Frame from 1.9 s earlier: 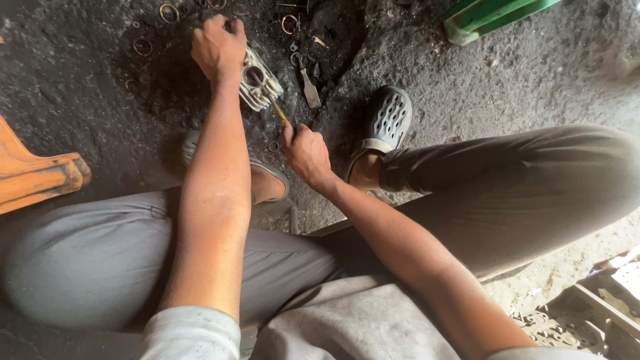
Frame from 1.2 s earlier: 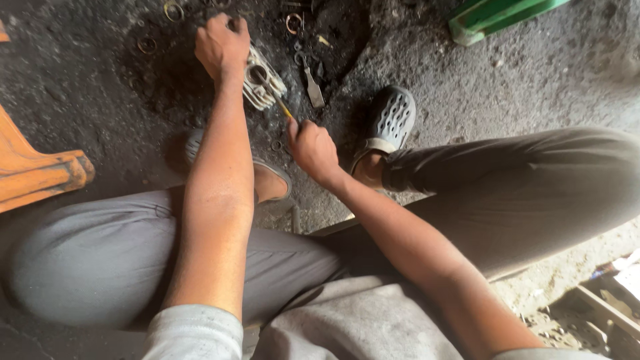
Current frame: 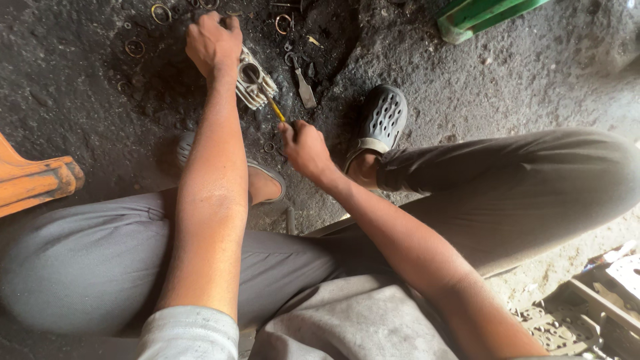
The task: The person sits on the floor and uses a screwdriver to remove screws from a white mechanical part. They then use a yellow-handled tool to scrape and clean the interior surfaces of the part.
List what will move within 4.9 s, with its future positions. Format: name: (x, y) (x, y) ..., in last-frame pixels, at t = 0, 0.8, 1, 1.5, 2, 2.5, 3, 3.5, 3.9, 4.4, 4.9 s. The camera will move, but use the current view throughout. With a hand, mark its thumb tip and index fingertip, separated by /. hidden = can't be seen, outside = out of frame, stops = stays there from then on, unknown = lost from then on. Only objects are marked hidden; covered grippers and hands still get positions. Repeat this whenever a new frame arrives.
screwdriver with yellow shaft and green handle: (279, 114) (287, 115) (283, 110) (290, 97) (287, 93) (293, 96) (289, 95) (286, 106) (258, 94) (267, 111) (284, 117)
right hand: (282, 121)/(288, 135) (286, 126)/(298, 133) (282, 116)/(295, 125) (292, 106)/(303, 107) (297, 102)/(314, 106) (299, 97)/(316, 103) (298, 103)/(318, 104) (294, 112)/(300, 132) (258, 100)/(255, 115) (268, 115)/(272, 144) (282, 124)/(295, 137)

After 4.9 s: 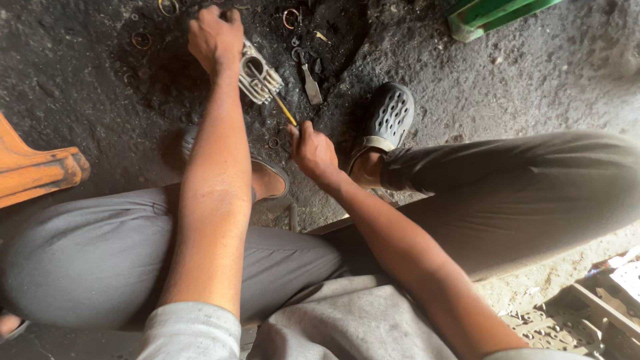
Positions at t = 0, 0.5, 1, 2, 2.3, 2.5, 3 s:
white finned metal cylinder head: (256, 72) (255, 66) (257, 72) (261, 71) (261, 72) (262, 76) (271, 98)
screwdriver with yellow shaft and green handle: (288, 114) (275, 107) (277, 102) (271, 33) (270, 50) (270, 63) (269, 101)
left hand: (229, 9)/(223, 18) (232, 8)/(222, 17) (231, 12)/(224, 21) (236, 9)/(222, 21) (234, 7)/(222, 18) (235, 10)/(222, 21) (240, 29)/(229, 35)
right hand: (286, 121)/(299, 134) (283, 116)/(287, 144) (283, 106)/(288, 132) (279, 24)/(288, 26) unknown

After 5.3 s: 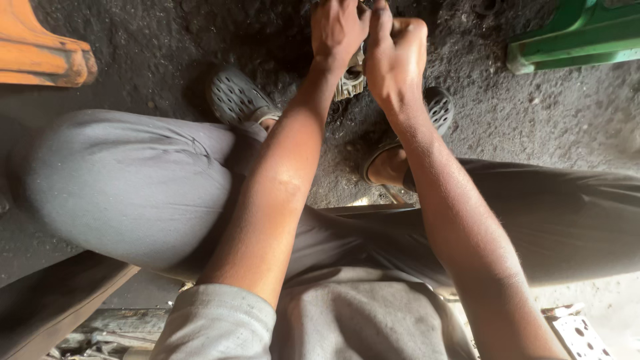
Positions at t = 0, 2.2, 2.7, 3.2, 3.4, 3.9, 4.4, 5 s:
white finned metal cylinder head: (351, 75) (347, 72) (346, 72) (345, 71) (346, 70) (349, 68) (344, 73) (351, 57)
left hand: (369, 6)/outside (351, 5)/outside (352, 2)/outside (354, 0)/outside outside (355, 1)/outside (357, 1)/outside (361, 1)/outside
right hand: (385, 3)/(381, 40) outside/(360, 6) outside/(359, 1) unknown

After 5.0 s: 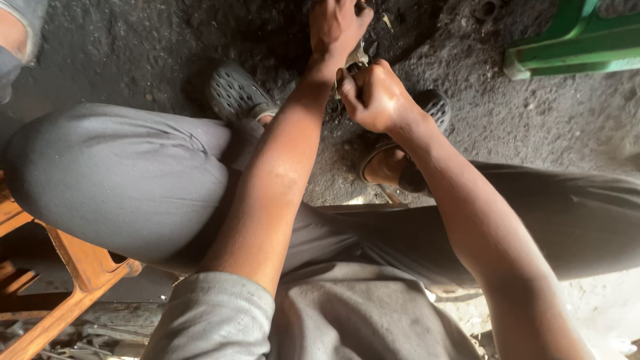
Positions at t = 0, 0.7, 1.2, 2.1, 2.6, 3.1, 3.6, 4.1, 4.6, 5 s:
white finned metal cylinder head: (352, 66) (346, 75) (310, 70) (330, 74) (335, 71) (319, 71) (321, 73) (307, 71) (320, 78) (327, 80)
screwdriver with yellow shaft and green handle: hidden (374, 88) (436, 93) (405, 120) (359, 46) hidden hidden hidden (325, 63) (347, 46)
left hand: (363, 11)/(351, 3) (351, 10)/(344, 10) (324, 35)/(323, 26) (373, 54)/(360, 55) (299, 46)/(297, 68) (341, 88)/(291, 69) (340, 91)/(295, 77) (339, 97)/(297, 83) (340, 102)/(297, 87) (338, 102)/(296, 91)
right hand: (341, 77)/(361, 109) (418, 77)/(395, 103) (487, 57)/(491, 60) (407, 102)/(414, 112) (363, 47)/(363, 37) (317, 24)/(329, 23) (332, 40)/(343, 34) (335, 61)/(346, 50) (367, 48)/(377, 40) (367, 43)/(374, 38)

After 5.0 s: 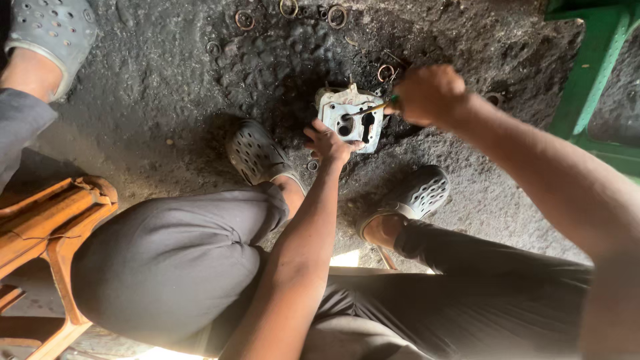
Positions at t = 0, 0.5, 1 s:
screwdriver with yellow shaft and green handle: (380, 106) (351, 91) hidden
right hand: (401, 110)/(409, 103) (355, 85)/(365, 75) (350, 109)/(354, 90)

